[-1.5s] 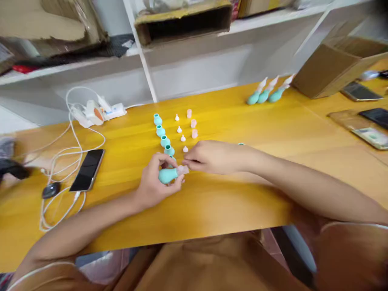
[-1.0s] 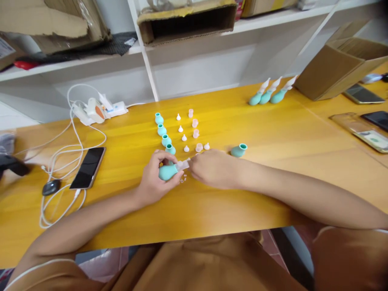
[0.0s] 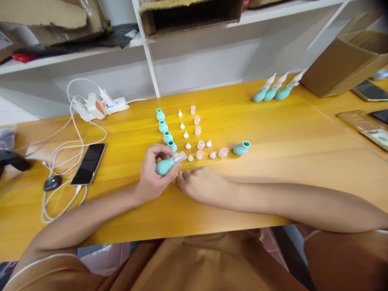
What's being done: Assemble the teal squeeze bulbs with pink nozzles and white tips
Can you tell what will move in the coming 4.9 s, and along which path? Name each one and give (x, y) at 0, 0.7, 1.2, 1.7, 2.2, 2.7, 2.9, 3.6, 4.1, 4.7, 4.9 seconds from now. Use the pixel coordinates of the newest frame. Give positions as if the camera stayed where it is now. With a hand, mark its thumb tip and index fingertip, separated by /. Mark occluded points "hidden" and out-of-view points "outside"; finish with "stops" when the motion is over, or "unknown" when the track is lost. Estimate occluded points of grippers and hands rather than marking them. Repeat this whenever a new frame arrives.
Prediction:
teal squeeze bulb: (164, 167) (169, 170) (174, 168) (185, 182) (188, 177) (188, 176) (189, 177) (189, 177) (188, 173) (244, 117) (241, 130)
translucent pink nozzle: (179, 157) (183, 163) (191, 162) (215, 136) (217, 140) (215, 143) (219, 141) stops
left hand: (179, 164)/(170, 154) (185, 170)/(173, 156) (184, 175)/(176, 161) (189, 191)/(192, 177) (192, 187)/(190, 170) (193, 187)/(188, 170) (193, 187)/(189, 172) (193, 187)/(190, 172) (195, 188)/(185, 167) (191, 204)/(195, 207) (194, 210)/(195, 213)
right hand: (188, 180)/(185, 183) (177, 156)/(193, 169) (186, 140)/(202, 160) (209, 137)/(222, 138) (213, 129)/(231, 135) (223, 140)/(217, 144) (222, 142)/(218, 142) (224, 143)/(219, 142) unknown

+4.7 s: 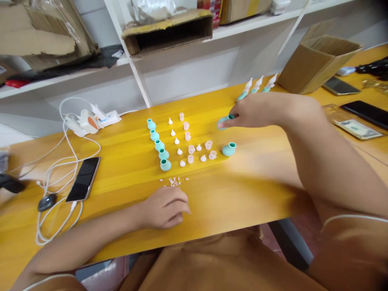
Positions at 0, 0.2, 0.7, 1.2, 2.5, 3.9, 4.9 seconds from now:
teal squeeze bulb: (226, 122) (227, 133) (222, 138) stops
teal squeeze bulb: (242, 95) (242, 95) (242, 95) (242, 95) (160, 165) (154, 174) (152, 172)
translucent pink nozzle: (247, 88) (247, 88) (247, 88) (247, 88) (168, 159) (162, 173) (161, 170)
white cone tip: (250, 82) (250, 82) (250, 82) hidden hidden hidden (174, 155)
left hand: (184, 209)/(189, 212) (189, 215)/(191, 219) (188, 212)/(191, 213) (187, 210)/(191, 212) (169, 163)/(167, 163) (164, 177)/(160, 177) (165, 178)/(160, 177)
right hand: (219, 127)/(242, 126) (221, 136)/(239, 133) (222, 128)/(239, 127) (254, 90)/(249, 79) (164, 157)/(173, 161) (165, 160)/(184, 167) (165, 147)/(186, 157)

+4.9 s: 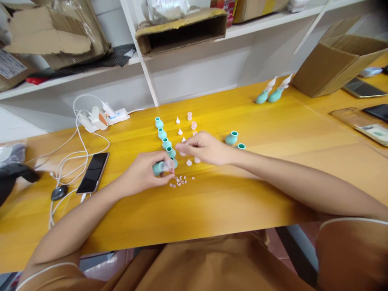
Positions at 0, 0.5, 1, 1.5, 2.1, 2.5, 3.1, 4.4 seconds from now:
teal squeeze bulb: (159, 168) (169, 180) (169, 176) (170, 170) (176, 181) (175, 179) (175, 174) (228, 126)
translucent pink nozzle: (169, 167) (176, 181) (177, 176) (183, 162) (198, 128) (204, 129) (214, 131) (214, 131)
white cone tip: (182, 152) (204, 133) stops
left hand: (172, 175)/(167, 173) (170, 184)/(174, 185) (175, 180)/(174, 181) (176, 174)/(178, 155) (180, 190)/(183, 174) (180, 188)/(185, 170) (187, 194)/(171, 155) (179, 185)/(174, 157)
right hand: (175, 144)/(193, 156) (199, 128)/(212, 136) (199, 136)/(208, 138) (178, 157)/(193, 161) (192, 126)/(208, 137) (207, 132)/(219, 131) (181, 162)/(197, 162) (256, 84)/(250, 86)

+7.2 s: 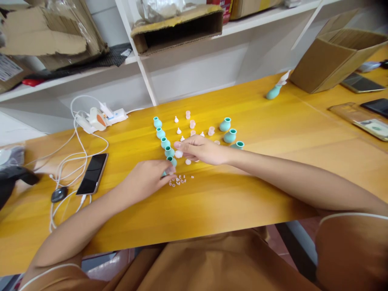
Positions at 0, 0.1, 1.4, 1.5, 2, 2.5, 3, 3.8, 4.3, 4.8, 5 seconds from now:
teal squeeze bulb: (165, 172) (158, 166) (170, 179) (170, 178) (167, 173) (164, 166) (172, 163) (170, 161) (169, 156) (171, 161) (187, 131)
translucent pink nozzle: (172, 171) (166, 162) (176, 177) (176, 177) (176, 171) (177, 161) (193, 123) (204, 120) (207, 119) stops
white cone tip: (178, 154) (178, 153) (203, 117) (202, 119) (199, 124) stops
left hand: (174, 175)/(169, 175) (175, 167)/(167, 166) (171, 180)/(172, 183) (172, 180)/(171, 182) (170, 178)/(174, 175) (176, 170)/(169, 139) (176, 169)/(174, 152) (175, 166)/(174, 151) (176, 165)/(167, 146) (179, 174)/(166, 143) (155, 152)/(152, 135)
right hand: (173, 144)/(186, 159) (173, 145)/(184, 160) (198, 113)/(212, 121) (202, 115)/(211, 121) (196, 118)/(205, 121) (172, 163)/(190, 159) (183, 118)/(202, 131) (203, 120)/(213, 119) (196, 105)/(208, 114) (167, 167)/(180, 165) (182, 130)/(198, 135)

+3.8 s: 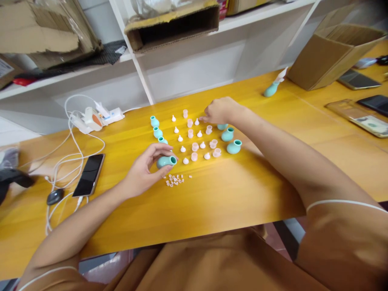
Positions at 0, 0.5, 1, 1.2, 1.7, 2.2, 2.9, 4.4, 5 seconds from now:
teal squeeze bulb: (167, 162) (165, 157) (167, 161) (183, 130) (218, 112) stops
teal squeeze bulb: (270, 91) (270, 91) (270, 91) (270, 91) (270, 91) (270, 91) hidden (157, 163) (157, 175)
translucent pink nozzle: (278, 81) (278, 81) (278, 81) (278, 81) (278, 81) (278, 81) hidden (169, 156) (165, 174)
white cone tip: (283, 74) (283, 74) (283, 74) (283, 74) (283, 74) (283, 74) hidden hidden (170, 158)
left hand: (172, 166)/(171, 151) (172, 165)/(164, 147) (176, 175)/(162, 143) (151, 153)/(148, 135) (132, 140)/(129, 133) (137, 141)/(138, 137) (138, 143)/(141, 142) (173, 165)/(167, 164) (167, 181)/(164, 181)
right hand: (201, 119)/(210, 117) (192, 103)/(205, 113) (163, 167)/(177, 165) (179, 130)/(195, 134) (214, 109)/(222, 110) (222, 106)/(230, 111) unknown

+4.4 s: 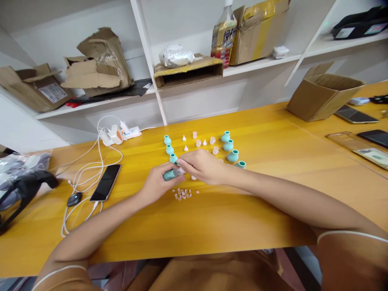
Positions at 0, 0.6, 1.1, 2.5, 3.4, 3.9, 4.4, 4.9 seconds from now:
teal squeeze bulb: (170, 175) (168, 187) (168, 181) (172, 187) (168, 177) (170, 191) (168, 182) (172, 174)
translucent pink nozzle: (181, 171) (176, 187) (174, 181) (179, 188) (176, 174) (213, 162) (210, 130) (209, 129)
white cone tip: hidden (183, 170) (184, 172) (201, 128) (201, 133) stops
left hand: (185, 177)/(179, 177) (178, 193)/(175, 192) (175, 189)/(174, 187) (174, 193)/(177, 194) (186, 187)/(174, 158) (184, 202)/(187, 171) (171, 191)/(181, 169) (184, 185)/(171, 155)
right hand: (177, 162)/(186, 172) (174, 159)/(189, 174) (174, 160)/(188, 174) (198, 122)/(205, 129) (179, 151)/(195, 157) (195, 145)/(209, 164) (206, 130)/(213, 129) (182, 143)/(198, 148)

